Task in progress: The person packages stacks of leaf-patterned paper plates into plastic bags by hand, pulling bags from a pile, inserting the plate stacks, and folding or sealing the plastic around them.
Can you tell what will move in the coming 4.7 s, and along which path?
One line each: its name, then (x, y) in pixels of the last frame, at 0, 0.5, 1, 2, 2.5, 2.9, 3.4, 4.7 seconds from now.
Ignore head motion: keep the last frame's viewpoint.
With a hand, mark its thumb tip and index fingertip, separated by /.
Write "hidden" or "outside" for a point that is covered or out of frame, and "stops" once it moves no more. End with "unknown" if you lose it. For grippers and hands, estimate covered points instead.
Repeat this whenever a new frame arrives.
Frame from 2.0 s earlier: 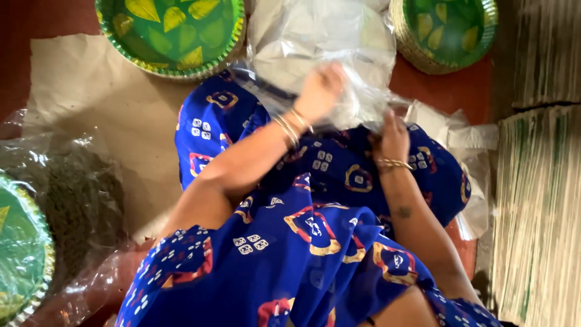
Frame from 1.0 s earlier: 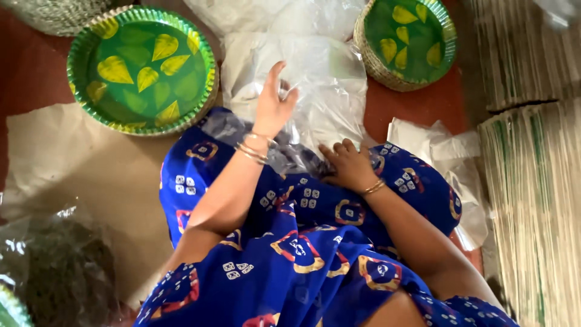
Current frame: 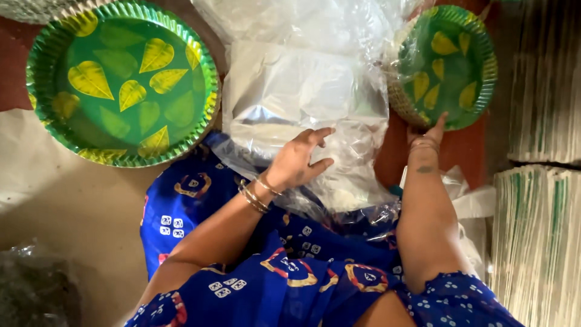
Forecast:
stack of green leaf-patterned paper plates: (442, 68) (492, 77) (493, 220) (359, 263) (343, 211) (379, 229) (386, 202) hidden
clear plastic bag: (307, 132) (308, 128) (306, 140) (303, 116) (312, 113) (338, 115) (353, 112) (306, 231)
left hand: (331, 162)/(332, 128) (329, 150)/(330, 121) (319, 143)/(327, 125) (320, 184)/(331, 162) (271, 155)/(267, 152) (269, 188)/(264, 182) (262, 186)/(255, 187) (98, 304)/(68, 294)
right hand: (449, 110)/(431, 107) (528, 108)/(522, 99) (553, 240)/(544, 235) (333, 140)/(335, 121) (401, 168)/(398, 160) (425, 183)/(425, 174) (433, 183)/(435, 170) (460, 196)/(455, 191)

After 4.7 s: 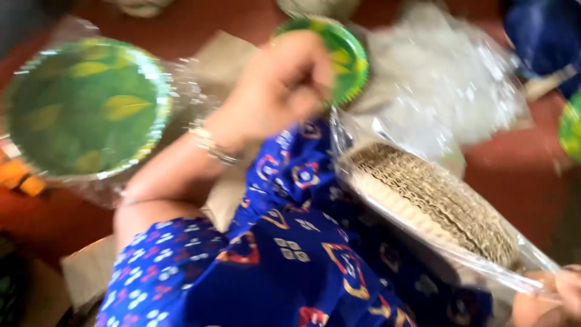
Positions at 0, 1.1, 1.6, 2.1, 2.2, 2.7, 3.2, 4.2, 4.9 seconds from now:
stack of green leaf-patterned paper plates: (572, 127) (572, 127) (572, 127) (572, 127) (572, 127) (572, 127) (572, 127) outside outside
clear plastic bag: hidden hidden hidden (454, 92) (454, 92) (467, 75) (459, 103) (453, 107) (422, 149)
right hand: (551, 287)/(549, 280) (392, 208)/(388, 201) (409, 197)/(413, 191) (392, 201)/(399, 192) (394, 198)/(399, 189) (393, 196)/(398, 186) (411, 198)/(436, 183) (562, 225)/(553, 223) outside

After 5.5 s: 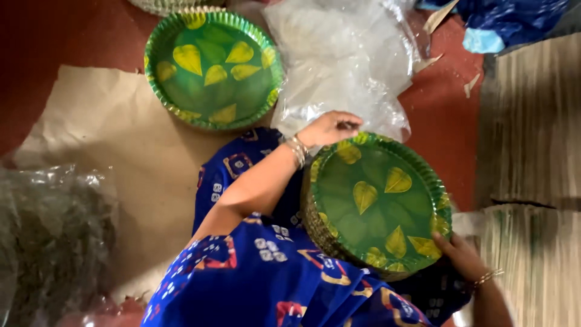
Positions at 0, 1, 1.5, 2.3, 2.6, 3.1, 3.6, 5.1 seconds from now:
stack of green leaf-patterned paper plates: (378, 204) (361, 186) (390, 178) (394, 194) (402, 196) (393, 188) (379, 202) (361, 187)
clear plastic bag: (340, 114) (346, 121) (345, 111) (363, 130) (377, 138) (402, 155) (396, 141) (350, 132)
left hand: (353, 134)/(360, 123) (295, 136)/(294, 133) (309, 116)/(309, 127) (332, 146)/(321, 146) (332, 163)/(331, 156) (369, 154)/(380, 148) (316, 149)/(316, 144) (307, 163)/(296, 150)
right hand: (443, 230)/(440, 230) (411, 174)/(408, 172) (425, 169)/(417, 165) (465, 183)/(464, 191) (478, 193)/(477, 197) (471, 195)/(477, 199) (447, 215)/(451, 220) (427, 188)/(422, 187)

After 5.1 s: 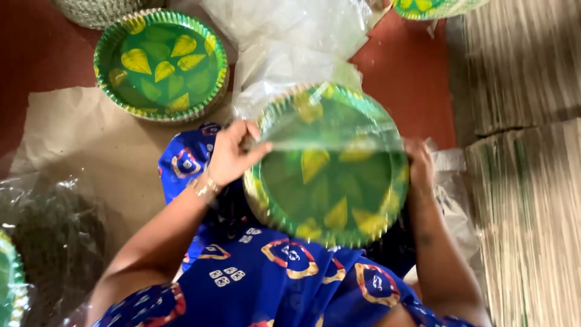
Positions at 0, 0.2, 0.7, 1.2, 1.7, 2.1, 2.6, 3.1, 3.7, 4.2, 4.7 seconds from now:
stack of green leaf-patterned paper plates: (327, 165) (331, 177) (326, 162) (328, 171) (342, 172) (327, 175) (324, 174) (354, 160) (351, 169) (333, 170) (361, 109)
clear plastic bag: (313, 104) (318, 108) (315, 106) (317, 110) (315, 116) (314, 114) (315, 112) (346, 105) (340, 115) (312, 120) (351, 104)
left hand: (268, 149)/(254, 138) (269, 167)/(260, 149) (262, 139)/(254, 137) (259, 194)/(264, 163) (299, 191)/(303, 155) (255, 166)/(256, 155) (252, 158)/(252, 155) (274, 136)/(283, 113) (272, 144)/(283, 145) (260, 191)/(262, 189) (256, 116)/(249, 114)
right hand: (408, 148)/(403, 148) (406, 170)/(404, 169) (395, 154)/(402, 157) (399, 167)/(408, 178) (395, 161)/(397, 160) (382, 159)/(381, 155) (391, 154)/(383, 158) (435, 160)/(428, 156) (416, 181)/(421, 172) (407, 175)/(404, 166) (442, 109)/(436, 103)

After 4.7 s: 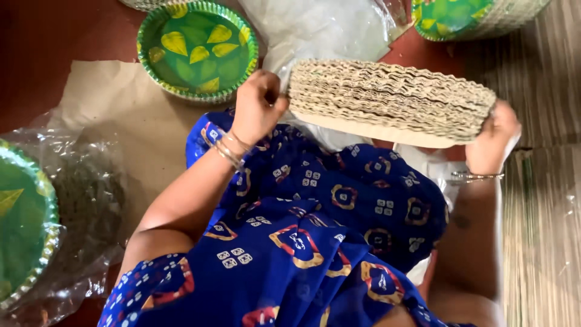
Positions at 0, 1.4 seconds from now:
stack of green leaf-patterned paper plates: (390, 102) (360, 50)
clear plastic bag: (381, 95) (378, 50)
right hand: (477, 111)/(472, 103) (507, 60)/(502, 57)

